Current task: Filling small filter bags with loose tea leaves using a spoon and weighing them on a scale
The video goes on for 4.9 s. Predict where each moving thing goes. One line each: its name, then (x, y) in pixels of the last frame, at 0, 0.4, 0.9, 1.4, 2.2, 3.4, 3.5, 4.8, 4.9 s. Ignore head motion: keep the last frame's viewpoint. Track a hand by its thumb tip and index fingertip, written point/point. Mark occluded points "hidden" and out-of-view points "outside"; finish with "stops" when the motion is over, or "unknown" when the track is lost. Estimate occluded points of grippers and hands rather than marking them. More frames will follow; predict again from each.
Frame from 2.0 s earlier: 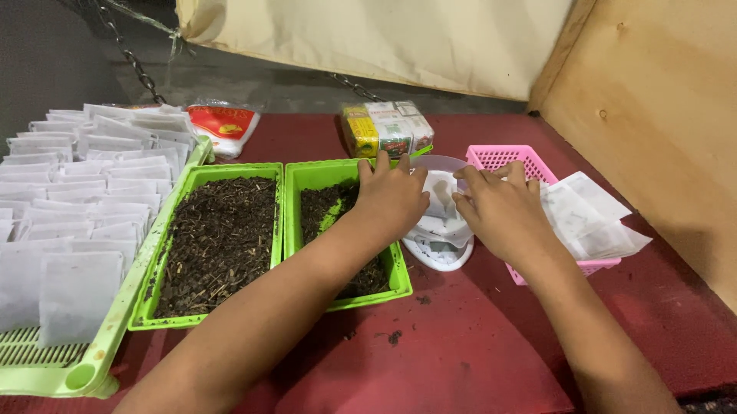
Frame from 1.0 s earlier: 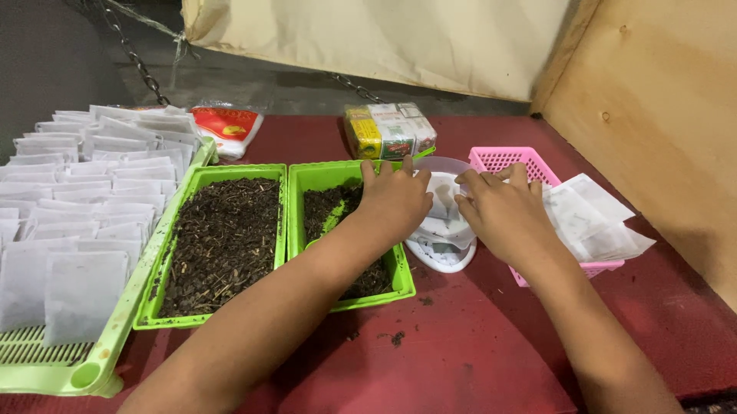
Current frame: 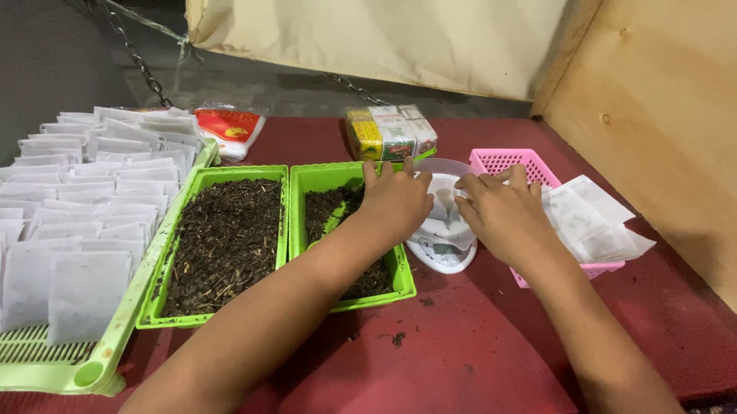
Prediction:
right hand: (461, 206)/(466, 195) (462, 203)/(465, 190) (460, 209)/(456, 198) (465, 188)/(460, 193) (450, 202)/(447, 201) (448, 207)/(445, 199) stops

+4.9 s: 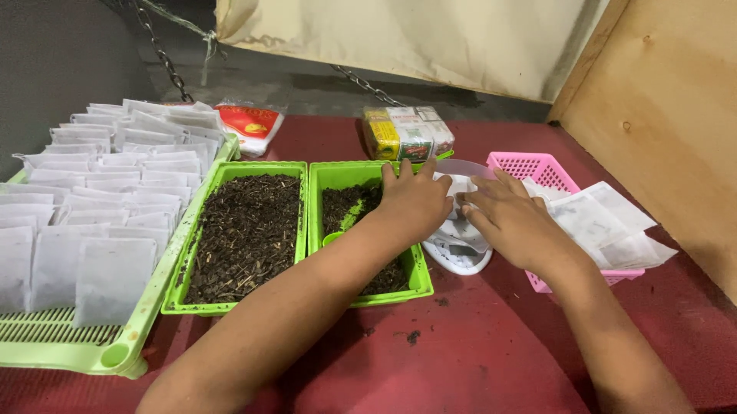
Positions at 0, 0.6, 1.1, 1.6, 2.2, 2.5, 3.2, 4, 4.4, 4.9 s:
white filter bag with tea: (458, 213) (459, 212) (458, 212) (458, 212) (459, 210) (461, 167) (317, 266) (10, 279) (39, 282) (39, 282)
left hand: (451, 198)/(446, 185) (451, 199)/(446, 186) (450, 199)/(442, 186) (452, 200)/(434, 190) (450, 205)/(438, 172) (466, 165)/(435, 153) (295, 275)/(289, 261) outside outside (277, 197)/(287, 175)
right hand: (467, 212)/(464, 202) (466, 211)/(464, 202) (464, 209)/(462, 199) (466, 210)/(463, 198) (474, 211)/(467, 202) (479, 177)/(473, 167) (340, 280)/(342, 278) (46, 314)/(21, 285) (151, 239)/(132, 212) (575, 170)/(564, 160)

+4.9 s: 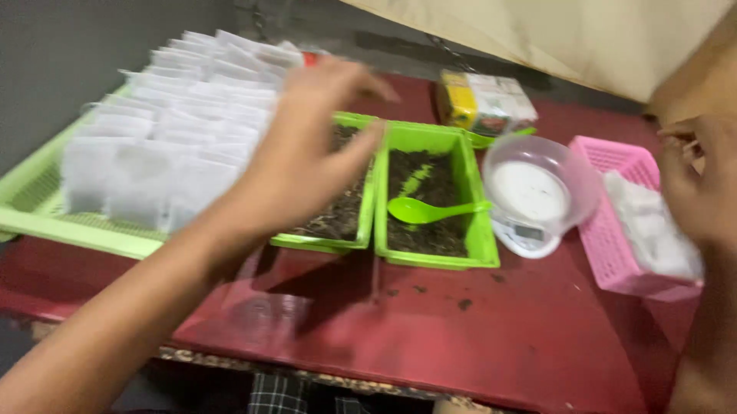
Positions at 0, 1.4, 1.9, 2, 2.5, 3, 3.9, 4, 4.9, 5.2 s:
white drawstring filter bag: hidden (669, 125) (447, 172) (438, 183) (443, 194) (450, 197) (448, 197) (452, 197) (457, 205) (452, 189)
left hand: (379, 126)/(392, 105) (644, 145)/(621, 115) (457, 160)/(423, 171) (453, 179)/(423, 177) (444, 201)/(439, 186) (450, 253)/(480, 198) (437, 233)/(482, 156) (443, 220)/(477, 152) (430, 214)/(481, 173) (413, 152)/(471, 143)
right hand: (675, 146)/(663, 135) (717, 93)/(725, 100) (492, 189)/(509, 145) (482, 197)/(487, 161) (473, 204)/(462, 196) (473, 214)/(464, 207) (475, 212)/(469, 199) (473, 213)/(469, 197) (474, 209)/(477, 200) (466, 216)/(467, 186)

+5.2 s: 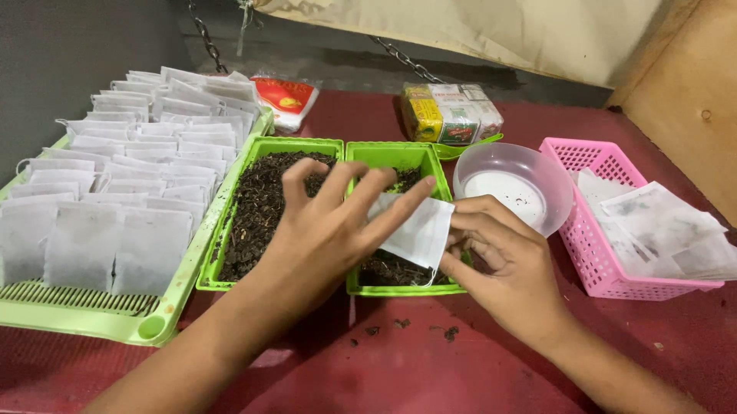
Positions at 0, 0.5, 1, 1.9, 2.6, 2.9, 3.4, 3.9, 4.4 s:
white drawstring filter bag: (415, 229) (411, 244) (392, 229) (371, 188) (363, 191) (360, 188) (357, 184) stops
green plastic spoon: hidden hidden (435, 228) (423, 215) (407, 198) (401, 192) (391, 181) (386, 213) (394, 235)
left hand: (368, 192)/(428, 180) (404, 277)/(435, 210) (394, 246)/(410, 187) (377, 199)/(378, 165) (374, 196)/(370, 173) (370, 194)/(368, 171) (365, 189)/(360, 151) (365, 193)/(371, 151) (365, 191)/(367, 150)
right hand: (434, 254)/(431, 223) (430, 259)/(429, 236) (448, 226)/(454, 222) (453, 227)/(447, 216) (414, 175)/(423, 183) (408, 198)/(387, 186) (411, 189)/(398, 186) (417, 192)/(403, 196) (414, 204)/(401, 209)

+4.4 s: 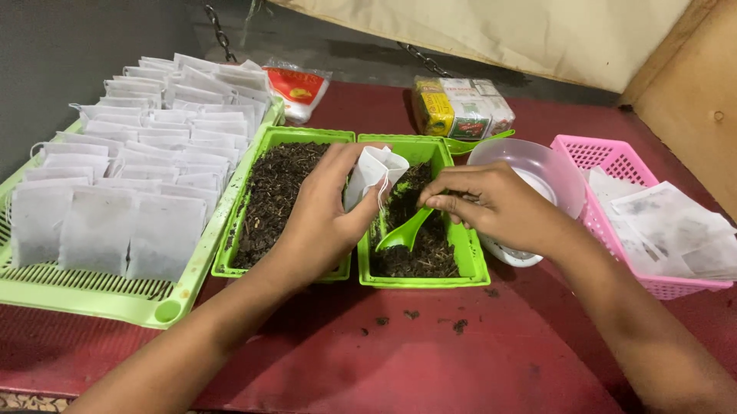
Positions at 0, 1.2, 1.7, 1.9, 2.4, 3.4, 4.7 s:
white drawstring filter bag: (373, 178) (373, 183) (373, 183) (373, 184) (373, 186) (377, 194) (374, 201)
green plastic spoon: (411, 228) (442, 200) (441, 196) (443, 195) (444, 197) (452, 182) (423, 182)
left hand: (385, 183)/(387, 143) (384, 197)/(388, 144) (389, 197)/(387, 144) (386, 198)/(385, 145) (387, 202)/(385, 145) (379, 211)/(386, 153) (381, 227)/(394, 165)
right hand: (432, 198)/(418, 203) (467, 153)/(453, 153) (469, 152)/(456, 150) (470, 149)/(456, 150) (469, 152)/(456, 153) (487, 135)/(475, 130) (447, 174)/(444, 142)

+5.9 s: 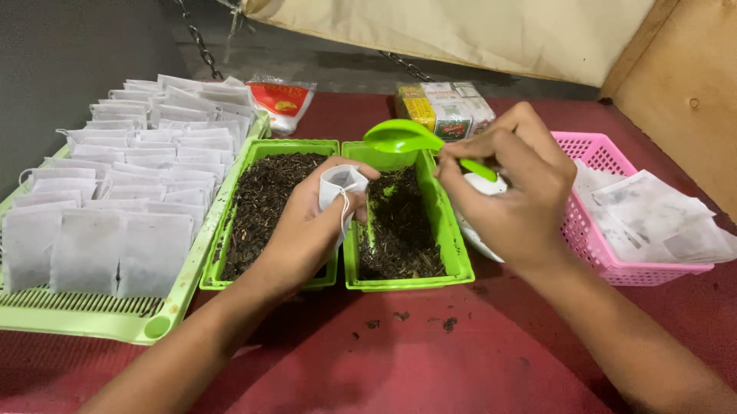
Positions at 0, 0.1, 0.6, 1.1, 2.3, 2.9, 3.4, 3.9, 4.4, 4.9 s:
white drawstring filter bag: (341, 198) (333, 203) (363, 220) (374, 192) (377, 169) (366, 166) (376, 151) (381, 151) (401, 166) (471, 183)
green plastic spoon: (424, 141) (428, 144) (401, 224) hidden (414, 230) stops
left hand: (363, 195)/(375, 180) (348, 198)/(379, 181) (366, 193)/(391, 180) (362, 175)/(364, 143) (385, 207)/(383, 187) (379, 203)/(370, 204) (371, 188)/(378, 188) (380, 187)/(387, 182) (398, 201)/(391, 196) (468, 196)/(451, 200)
right hand: (444, 145)/(454, 154) (448, 146)/(452, 152) (414, 228)/(422, 213) (376, 220)/(370, 190) (399, 200)/(385, 194) (393, 203)/(390, 198) (400, 198)/(404, 195) (399, 195)/(388, 195) (416, 189)/(398, 158) (495, 191)/(502, 198)

